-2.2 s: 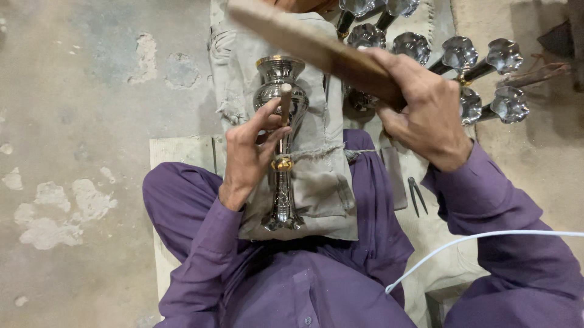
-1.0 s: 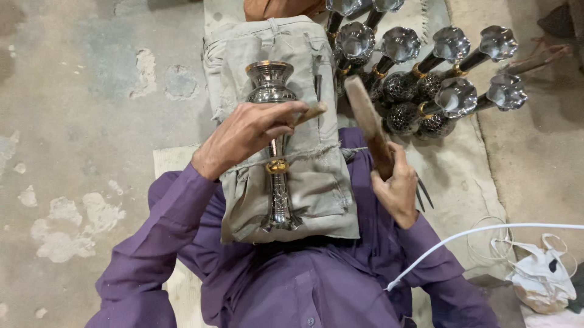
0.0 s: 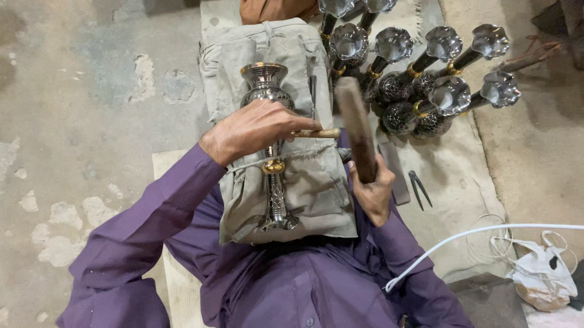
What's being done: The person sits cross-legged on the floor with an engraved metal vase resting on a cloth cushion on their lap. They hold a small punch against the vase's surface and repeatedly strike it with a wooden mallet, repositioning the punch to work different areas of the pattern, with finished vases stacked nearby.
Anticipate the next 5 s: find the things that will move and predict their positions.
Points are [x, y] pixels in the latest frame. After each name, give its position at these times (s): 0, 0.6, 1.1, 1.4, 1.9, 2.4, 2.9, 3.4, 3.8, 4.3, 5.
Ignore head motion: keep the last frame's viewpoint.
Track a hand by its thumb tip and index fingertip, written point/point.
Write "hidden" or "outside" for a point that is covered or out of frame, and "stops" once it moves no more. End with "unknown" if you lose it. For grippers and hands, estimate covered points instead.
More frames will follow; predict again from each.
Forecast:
wooden mallet stick: [359, 135] [398, 136] [360, 121] [370, 92] [305, 96] [335, 92] [336, 63] [360, 70] [372, 107] [377, 125] [339, 76]
small punch: [312, 134] [314, 132] [287, 112] [260, 114] [261, 121] [267, 115] [273, 114] [290, 109] [308, 121] [303, 115] [253, 118]
left hand: [298, 131]/[321, 122] [288, 131]/[321, 119] [281, 131]/[290, 101] [272, 127]/[253, 102] [271, 131]/[249, 109] [277, 130]/[257, 106] [274, 130]/[265, 102] [283, 131]/[286, 97] [280, 129]/[310, 108] [284, 126]/[301, 105] [272, 130]/[245, 109]
right hand: [349, 165]/[357, 163] [353, 161]/[359, 161] [356, 161]/[370, 153] [367, 138]/[388, 104] [355, 102]/[333, 71] [366, 94]/[329, 62] [377, 109]/[375, 61] [372, 117]/[377, 69] [375, 146]/[388, 117] [372, 166]/[381, 145] [367, 94]/[338, 57]

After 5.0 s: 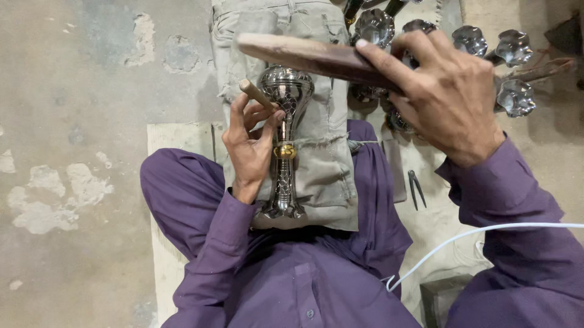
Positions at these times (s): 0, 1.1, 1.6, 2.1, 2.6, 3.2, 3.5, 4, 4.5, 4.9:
wooden mallet stick: [360, 66] [301, 72] [375, 74] [366, 68] [347, 70] [368, 79] [364, 82] [357, 84] [360, 89] [384, 66]
small punch: [261, 98] [261, 108] [276, 96] [278, 98] [270, 103] [271, 104] [271, 111] [277, 109] [287, 101] [305, 99]
left hand: [279, 113]/[253, 89] [276, 119]/[249, 97] [283, 119]/[269, 84] [282, 121]/[271, 86] [282, 123]/[262, 92] [281, 120]/[263, 92] [280, 121]/[261, 95] [280, 121]/[270, 92] [283, 120]/[284, 87] [290, 122]/[306, 86]
right hand: [386, 88]/[364, 44] [351, 87]/[319, 36] [390, 91]/[370, 49] [404, 78]/[366, 38] [387, 79]/[348, 42] [396, 82]/[362, 48] [392, 79]/[356, 51] [398, 81]/[356, 54] [389, 103]/[372, 69] [376, 123]/[389, 86]

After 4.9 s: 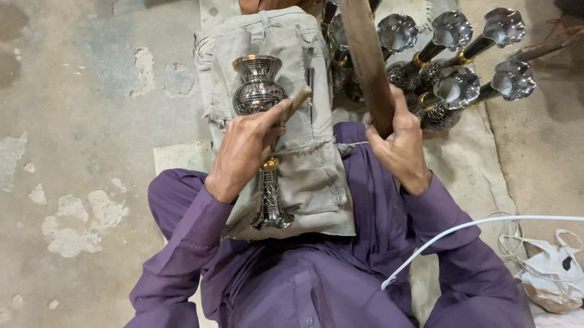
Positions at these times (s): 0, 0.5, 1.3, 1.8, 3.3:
wooden mallet stick: [370, 64] [363, 122] [279, 237] [273, 228] [337, 92]
small punch: [292, 108] [312, 120] [189, 158] [216, 123] [296, 102]
left hand: [282, 131]/[291, 95] [286, 131]/[313, 109] [206, 177]/[186, 155] [230, 143]/[205, 110] [287, 121]/[294, 90]
right hand: [369, 122]/[378, 83] [364, 165]/[372, 137] [296, 220]/[277, 218] [305, 223]/[279, 212] [374, 137]/[385, 118]

